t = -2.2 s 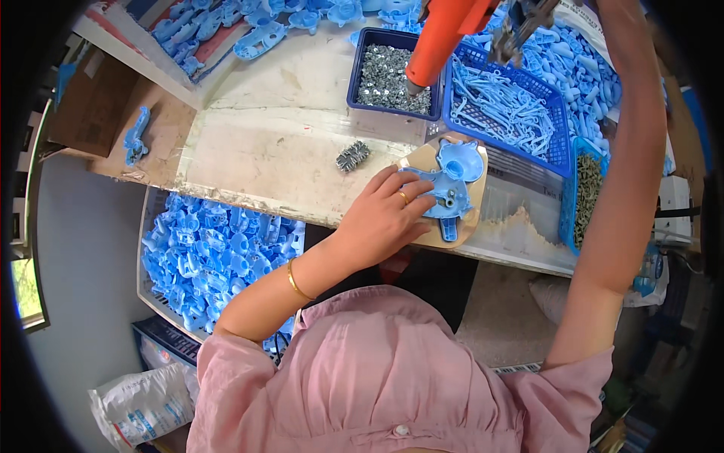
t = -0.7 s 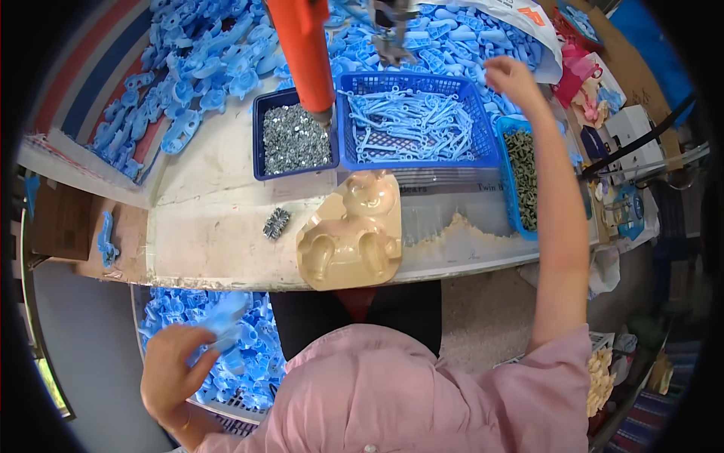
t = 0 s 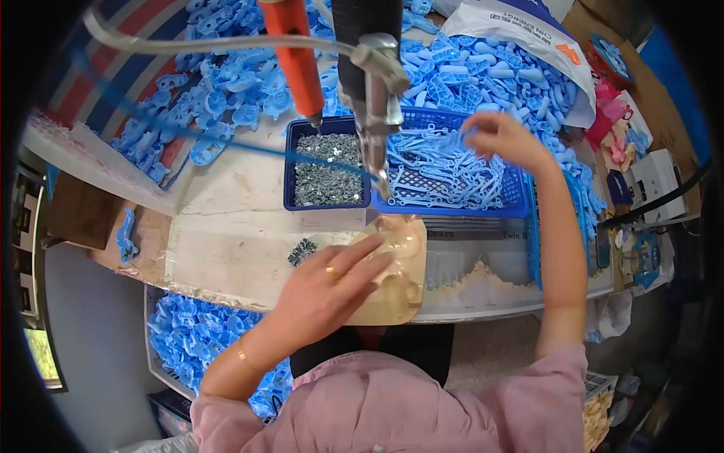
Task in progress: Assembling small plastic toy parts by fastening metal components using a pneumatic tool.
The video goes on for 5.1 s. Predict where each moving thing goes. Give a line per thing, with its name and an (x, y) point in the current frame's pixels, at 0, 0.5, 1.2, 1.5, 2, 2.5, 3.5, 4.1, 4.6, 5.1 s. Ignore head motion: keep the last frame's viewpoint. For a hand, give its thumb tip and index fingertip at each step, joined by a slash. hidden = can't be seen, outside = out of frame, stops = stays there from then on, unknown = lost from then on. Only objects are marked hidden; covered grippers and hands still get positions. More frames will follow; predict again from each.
blue toy animal body shell: hidden hidden hidden hidden hidden (334, 45) (383, 264) (383, 262) (383, 271) (392, 269)
small blue toy leg: (466, 138) (399, 257) (347, 282) (343, 294) (343, 294) (343, 294) (343, 294) (343, 294) hidden hidden
small blue toy leg: hidden hidden (406, 276) (399, 288) (401, 302) stops
left hand: (372, 292)/(389, 257) (385, 297)/(395, 273) (346, 313)/(352, 297) (324, 271)/(324, 258) (365, 85)/(364, 80) (319, 52)/(320, 42) (351, 304)/(334, 253) (348, 305)/(342, 256) (352, 301)/(346, 256) (378, 297)/(383, 264)
right hand: (469, 142)/(465, 135) (474, 92)/(470, 75) (423, 285)/(420, 274) (406, 320)/(406, 310) (420, 305)/(420, 296) (416, 297)/(417, 289) (392, 304)/(367, 290) (392, 303)/(364, 286) (429, 168)/(429, 157) (455, 171)/(458, 172)

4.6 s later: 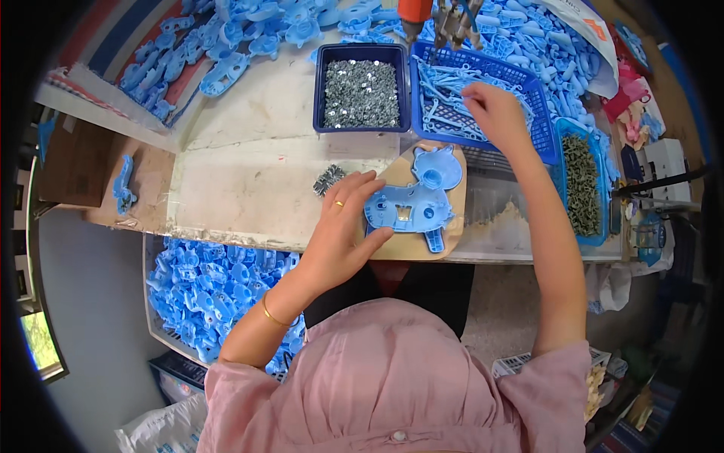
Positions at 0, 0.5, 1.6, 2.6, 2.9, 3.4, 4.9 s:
thin blue plastic rod with eyelet: hidden (497, 107) (420, 219) (447, 222) (431, 228) (428, 242) (407, 209)
left hand: (385, 234)/(383, 183) (416, 230)/(426, 191) (410, 232)/(417, 217) (447, 225)/(441, 217) (435, 228)/(426, 219) (431, 245)/(429, 236) (389, 213)/(388, 198)
right hand: (462, 106)/(462, 96) (491, 110)/(492, 112) (577, 176)/(577, 170) (470, 207)/(464, 205) (450, 212)/(445, 210) (444, 235)/(441, 233) (431, 215)/(428, 205)

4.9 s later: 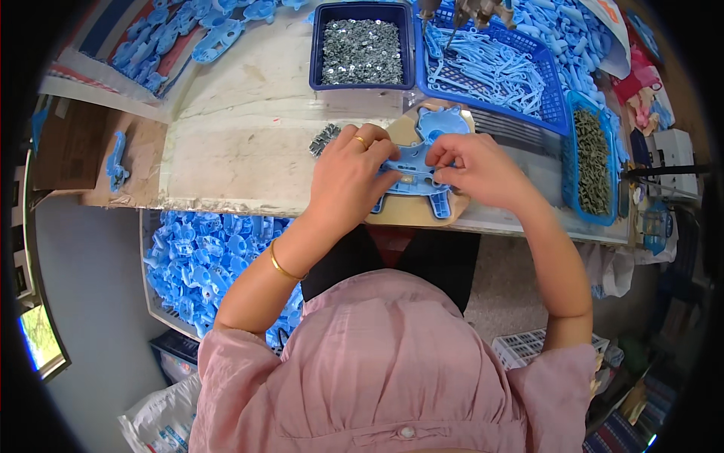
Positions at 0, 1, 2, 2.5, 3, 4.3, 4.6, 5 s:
black pneumatic screwdriver with metal nose: (480, 11) (480, 11) (480, 11) (480, 11) (480, 11) (480, 11) outside (558, 70)
orange electric screwdriver: hidden outside outside (518, 8) (510, 20) outside stops
left hand: (393, 175)/(391, 159) (365, 68)/(357, 62) (372, 75)/(362, 72) (423, 147)/(414, 135) (422, 173)/(419, 140) (389, 198)/(378, 139) (414, 208)/(420, 183) (427, 201)/(424, 172)

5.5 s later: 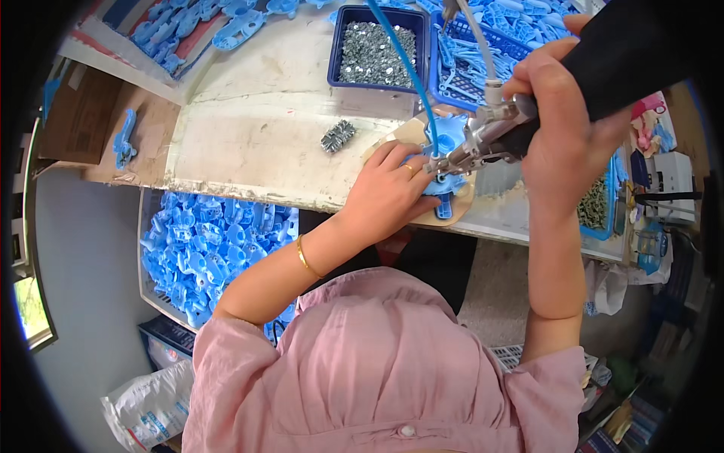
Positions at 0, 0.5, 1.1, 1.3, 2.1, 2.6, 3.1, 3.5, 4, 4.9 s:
black pneumatic screwdriver with metal nose: (549, 108) outside (525, 4) stops
blue toy animal body shell: hidden hidden hidden hidden hidden hidden hidden (234, 24) (248, 35) (424, 159)
small blue toy leg: (445, 206) (413, 227) hidden hidden hidden hidden hidden hidden hidden hidden
small blue toy leg: hidden hidden (580, 83) (567, 90) (426, 160) (405, 157) (395, 163) (384, 189) stops
small blue toy leg: hidden hidden hidden hidden hidden hidden (519, 101) (445, 194) (445, 206) (445, 206)
left hand: (434, 202)/(432, 173) (387, 216)/(383, 198) (298, 233)/(304, 188) (410, 207)/(446, 166) (398, 208)/(415, 189) (385, 205)/(394, 185) (380, 206)/(381, 196) (376, 181)/(381, 165) (240, 66)/(240, 56) (385, 199)/(393, 148)

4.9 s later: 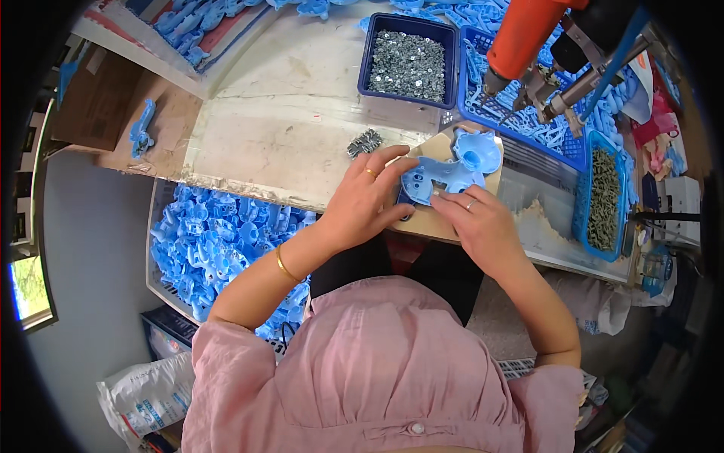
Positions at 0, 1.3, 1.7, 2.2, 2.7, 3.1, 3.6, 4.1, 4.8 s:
blue toy animal body shell: (448, 174) (464, 177) (446, 176) stops
thin blue plastic rod with eyelet: hidden (472, 189) (482, 215) (474, 208) (465, 212) (466, 225) (437, 182) stops
left hand: (405, 210)/(418, 161) (460, 208)/(484, 166) (478, 224)/(492, 208) (475, 214)/(479, 208) (473, 217)/(464, 211) (473, 228)/(469, 222) (424, 190)/(429, 152) (422, 185)/(425, 164) (421, 185)/(419, 180)
right hand: (454, 217)/(437, 198) (498, 192)/(495, 182) (594, 172)/(597, 172) (596, 174)/(591, 172) (497, 209)/(492, 198) (495, 222)/(502, 206) (469, 191)/(474, 169) (467, 190)/(469, 169) (467, 192)/(465, 177)

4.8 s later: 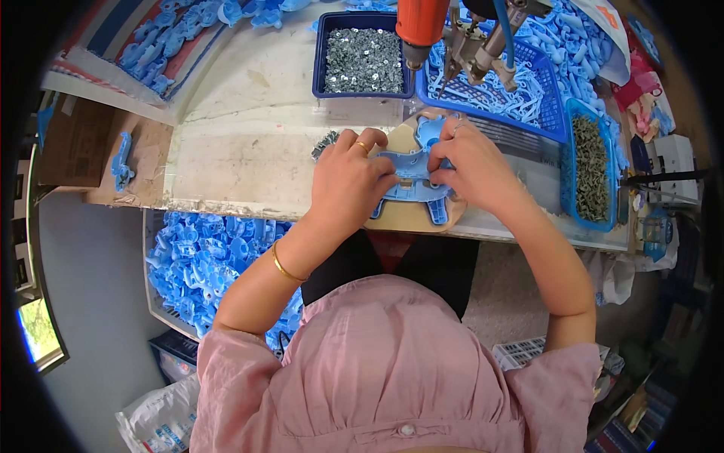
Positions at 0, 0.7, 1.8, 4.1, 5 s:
black pneumatic screwdriver with metal nose: (492, 32) hidden hidden hidden (558, 81)
orange electric screwdriver: (421, 23) outside (487, 11) outside outside
blue toy animal body shell: (414, 172) (413, 174) (413, 174) (429, 169) (420, 162)
left hand: (389, 180)/(386, 175) (353, 85)/(338, 80) (416, 166)/(402, 148) (414, 214)/(420, 189) (414, 210)/(421, 195)
right hand: (439, 180)/(435, 165) outside (392, 58)/(382, 26) unknown

